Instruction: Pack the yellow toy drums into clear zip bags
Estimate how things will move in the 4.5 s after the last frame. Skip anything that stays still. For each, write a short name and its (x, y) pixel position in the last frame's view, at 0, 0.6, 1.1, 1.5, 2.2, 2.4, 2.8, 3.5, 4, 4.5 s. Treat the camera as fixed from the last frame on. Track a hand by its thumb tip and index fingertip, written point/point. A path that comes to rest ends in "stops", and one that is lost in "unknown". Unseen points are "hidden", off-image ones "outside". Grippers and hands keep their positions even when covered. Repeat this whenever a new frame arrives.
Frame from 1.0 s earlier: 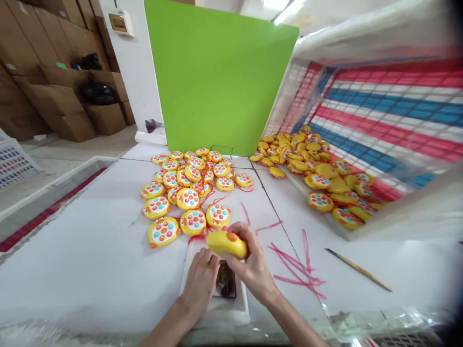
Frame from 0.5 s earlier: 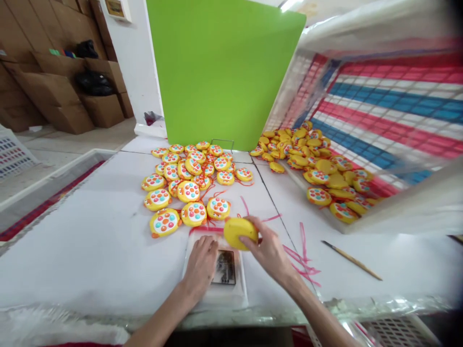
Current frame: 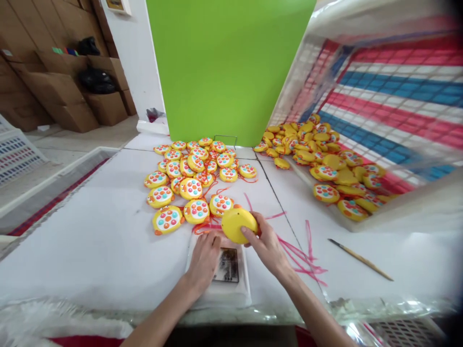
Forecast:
yellow toy drum: (239, 226) (241, 238) (242, 242) (221, 225) (228, 249) (228, 268) stops
pink peel-off strip: hidden hidden hidden hidden hidden (222, 228) (214, 226) (251, 223) (277, 233) hidden
left hand: (215, 246)/(221, 241) (218, 243)/(222, 245) (217, 241)/(221, 243) (222, 244)/(224, 247) (212, 227)/(212, 233) (212, 227)/(213, 231) (215, 231)/(220, 233) (212, 233)/(214, 239) (210, 232)/(211, 235) (207, 235)/(206, 235)
right hand: (242, 226)/(244, 215) (245, 238)/(247, 232) (249, 240)/(242, 234) (227, 228)/(225, 215) (236, 232)/(230, 233) (232, 235)/(235, 244) (217, 232)/(216, 235) (266, 223)/(261, 224) (286, 236)/(276, 235) (243, 236)/(244, 236)

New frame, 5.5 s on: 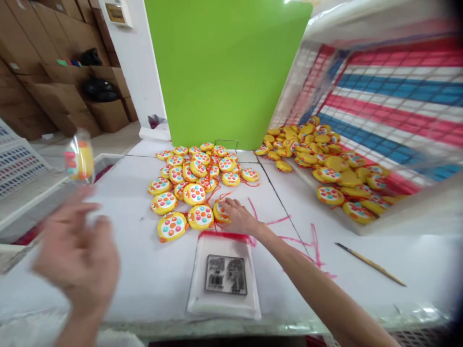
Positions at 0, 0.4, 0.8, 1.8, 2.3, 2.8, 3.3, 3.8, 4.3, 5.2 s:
yellow toy drum: (223, 211) (239, 202) (239, 213) (224, 233) (226, 239) (229, 269) (225, 275) (223, 277) (225, 278) (225, 272)
pink peel-off strip: hidden hidden hidden hidden hidden hidden (227, 232) (215, 233) (224, 234) hidden
right hand: (224, 225)/(219, 202) (242, 198)/(234, 198) (244, 220)/(239, 215) (232, 233)/(230, 228) (236, 238)/(230, 229) (235, 253)/(229, 250) (221, 247)/(214, 244) (219, 237)/(217, 238) (234, 229)/(230, 232) (237, 241)/(238, 240)

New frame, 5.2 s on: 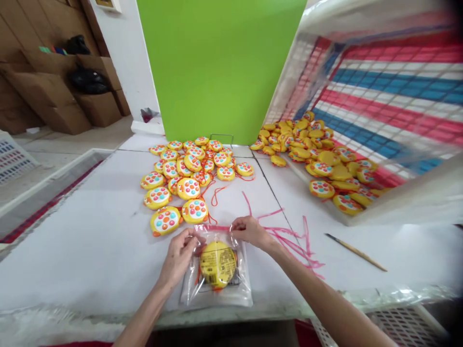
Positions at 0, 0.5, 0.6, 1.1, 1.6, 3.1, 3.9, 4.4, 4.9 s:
yellow toy drum: (218, 264) (219, 265) (213, 261) (24, 192) hidden hidden hidden hidden hidden
yellow toy drum: (195, 211) (195, 211) (195, 211) (192, 209) (229, 216) (237, 235) (243, 223) (251, 217) (245, 257)
clear zip bag: (216, 266) (216, 267) (212, 264) (24, 192) hidden hidden hidden hidden hidden
left hand: (200, 236)/(200, 239) (196, 241)/(192, 246) (193, 243)/(186, 246) (205, 256)/(210, 249) (218, 248)/(225, 244) (240, 234)/(232, 222) (221, 245)/(225, 244) (220, 243)/(225, 243) (219, 241)/(228, 227)
right hand: (230, 234)/(232, 233) (243, 234)/(235, 240) (241, 229)/(231, 233) (201, 221)/(186, 205) (229, 226)/(227, 209) (240, 247)/(240, 224) (248, 228)/(246, 216) (258, 222)/(255, 209) (252, 257)/(246, 237)

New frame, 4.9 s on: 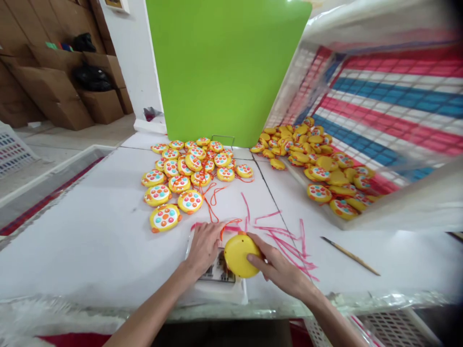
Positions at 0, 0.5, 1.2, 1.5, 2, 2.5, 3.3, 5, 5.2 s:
yellow toy drum: (242, 255) (238, 239) (222, 230) (221, 232) (221, 269) (220, 265) (220, 262) (14, 151) (44, 187)
clear zip bag: (216, 263) (218, 264) (218, 265) (215, 265) (215, 266) (214, 266) (215, 266) (7, 151) (42, 185)
pink peel-off strip: hidden hidden hidden hidden (222, 229) (210, 226) (290, 237) hidden hidden
left hand: (217, 239)/(226, 226) (220, 242)/(225, 242) (217, 242)/(219, 245) (201, 225)/(202, 227) (208, 223)/(208, 231) (211, 230)/(217, 230) (202, 232)/(203, 236) (135, 218)/(135, 207) (217, 251)/(221, 242)
right hand: (249, 255)/(244, 236) (244, 240)/(239, 231) (228, 230)/(224, 218) (229, 232)/(224, 219) (221, 242)/(222, 249) (212, 227)/(210, 229) (300, 236)/(300, 240) (210, 213)/(195, 197) (197, 209)/(181, 195)

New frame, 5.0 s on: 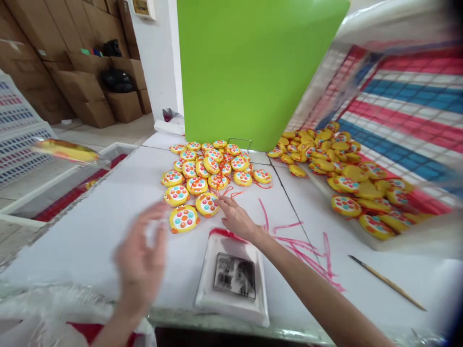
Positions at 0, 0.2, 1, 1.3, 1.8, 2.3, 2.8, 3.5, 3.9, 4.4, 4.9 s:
yellow toy drum: (67, 150) (81, 181) hidden hidden hidden hidden hidden hidden hidden hidden hidden
yellow toy drum: (207, 203) (205, 204) (261, 235) (262, 255) (242, 229) (238, 239) (245, 279) (241, 274) (243, 270) stops
clear zip bag: (64, 150) (80, 180) hidden hidden hidden hidden hidden hidden hidden hidden hidden
pink peel-off strip: hidden hidden hidden hidden hidden hidden (237, 234) (226, 232) (261, 231) (294, 240) hidden
left hand: (163, 220)/(164, 209) (236, 258)/(240, 250) (232, 249)/(238, 245) (234, 245)/(240, 240) (235, 249)/(240, 250) (218, 232)/(218, 227) (226, 231)/(226, 238) (225, 238)/(230, 247) (224, 235)/(226, 243) (225, 238)/(226, 243) (224, 239)/(222, 241)
right hand: (228, 218)/(213, 200) (214, 212)/(199, 197) (272, 231)/(261, 227) (273, 245)/(260, 243) (251, 236)/(250, 217) (251, 238)/(244, 223) (245, 246)/(249, 256) (228, 239)/(227, 241) (278, 230)/(273, 232) (315, 248)/(303, 247) (257, 240)/(256, 240)

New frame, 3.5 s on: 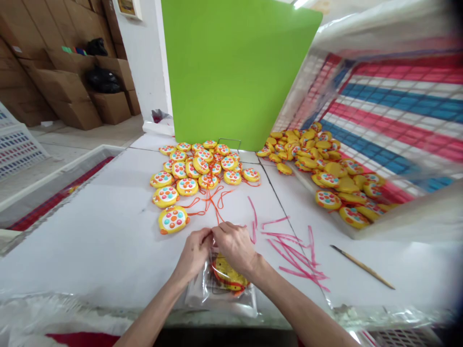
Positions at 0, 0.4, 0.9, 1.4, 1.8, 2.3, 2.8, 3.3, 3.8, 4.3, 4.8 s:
yellow toy drum: (231, 270) (232, 266) (232, 266) (232, 266) (230, 267) (121, 191) (58, 192) hidden hidden hidden hidden
yellow toy drum: (173, 220) (173, 220) (173, 220) (173, 220) (173, 220) (173, 220) (178, 215) (240, 228) (245, 236) (243, 236) (240, 238)
clear zip bag: (225, 272) (227, 270) (228, 270) (226, 268) (225, 270) (107, 193) (58, 192) hidden hidden hidden hidden
pink peel-off strip: (215, 230) (250, 228) (280, 234) hidden hidden hidden hidden hidden hidden hidden hidden
left hand: (214, 235)/(218, 244) (213, 232)/(214, 241) (214, 236)/(215, 241) (213, 237)/(211, 239) (206, 237)/(206, 242) (80, 211)/(58, 218) (226, 256)/(230, 242) (228, 250)/(233, 249) (240, 238)/(236, 230) (237, 237)/(235, 232) (234, 238)/(232, 230)
right hand: (217, 237)/(217, 238) (265, 225)/(261, 228) (299, 240)/(288, 240) (246, 237)/(245, 236) (251, 241)/(246, 244) (222, 227)/(212, 222) (186, 224)/(172, 209) (246, 233)/(243, 216) (253, 243)/(251, 226) (250, 243)/(250, 224) (259, 241)/(255, 227)

